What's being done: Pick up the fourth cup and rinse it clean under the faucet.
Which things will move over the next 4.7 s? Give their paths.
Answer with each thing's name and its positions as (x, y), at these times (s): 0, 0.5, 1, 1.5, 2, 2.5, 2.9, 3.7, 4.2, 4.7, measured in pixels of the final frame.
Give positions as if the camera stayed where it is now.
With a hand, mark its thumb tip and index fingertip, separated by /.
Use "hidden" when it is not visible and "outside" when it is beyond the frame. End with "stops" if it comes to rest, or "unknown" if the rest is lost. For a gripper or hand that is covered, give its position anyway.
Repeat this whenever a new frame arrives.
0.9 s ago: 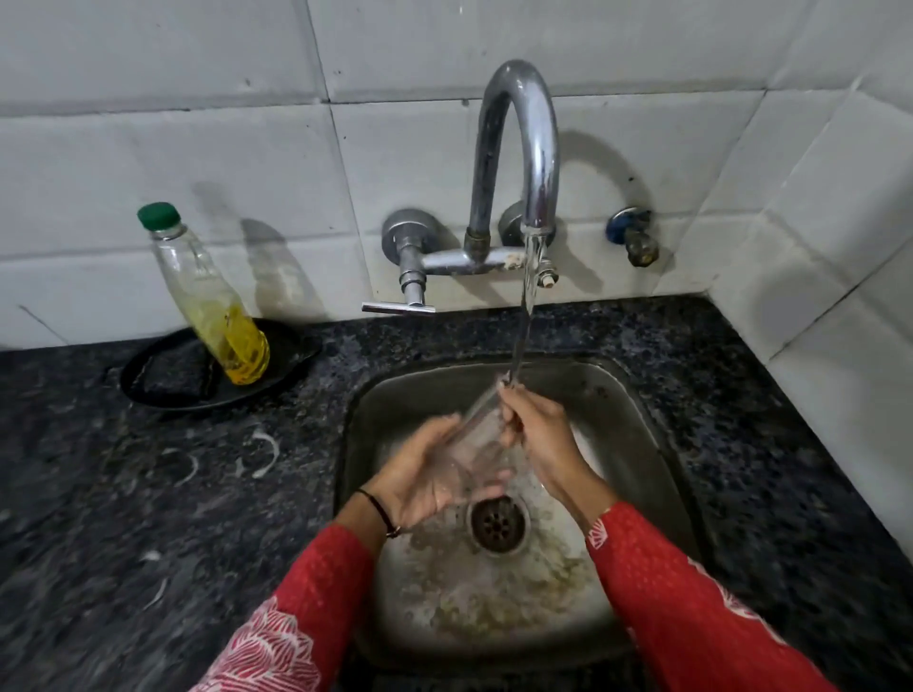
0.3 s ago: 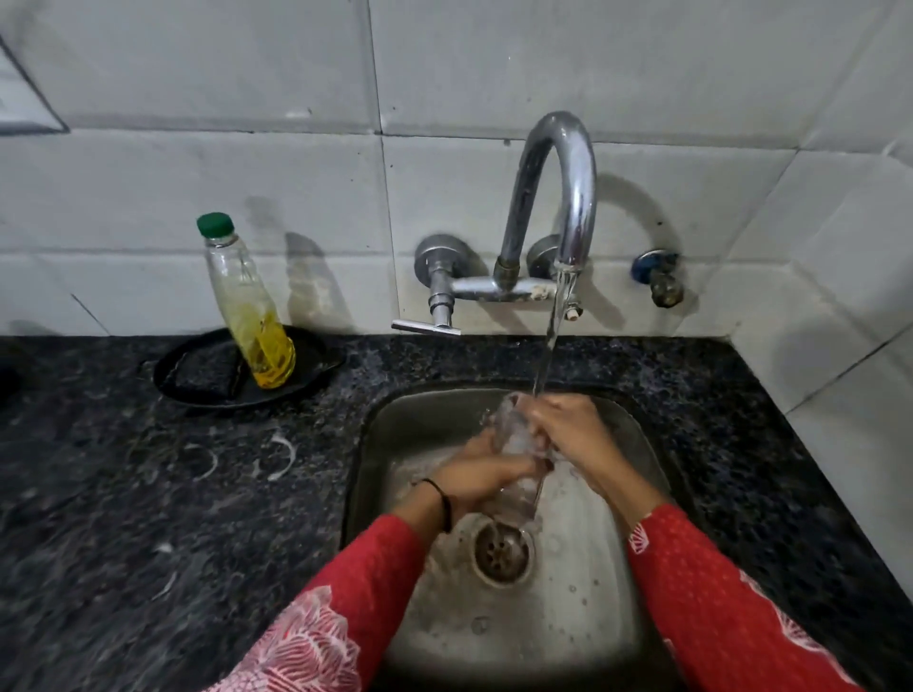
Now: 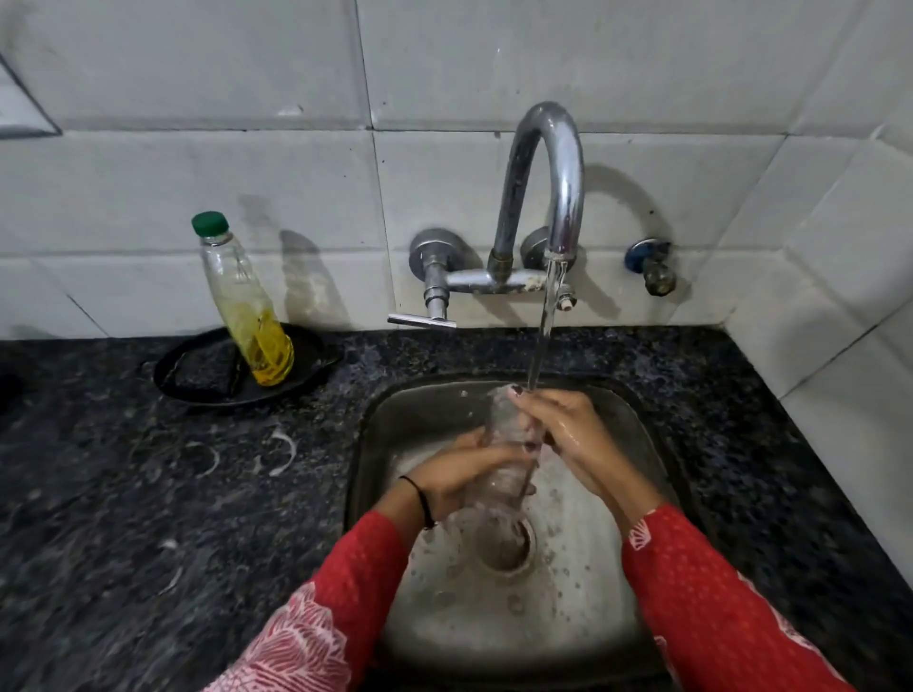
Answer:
clear drinking glass: (508, 449) (509, 451) (510, 445) (511, 435) (512, 430) (510, 432) (505, 447) (523, 404) (516, 445) (439, 585)
left hand: (537, 452)/(537, 435) (534, 444)/(532, 435) (537, 458)/(512, 423) (542, 464)/(511, 403) (543, 481)/(510, 411) (496, 424)/(483, 395) (514, 478)/(510, 414) (470, 381)/(452, 364) (445, 349)/(427, 302) (450, 603)/(429, 528)
right hand: (509, 393)/(509, 419) (525, 389)/(524, 407) (507, 393)/(516, 422) (497, 384)/(512, 416) (494, 417)/(512, 383) (537, 403)/(535, 398) (525, 399)/(500, 413) (494, 424)/(524, 355) (504, 441)/(531, 387) (478, 526)/(424, 564)

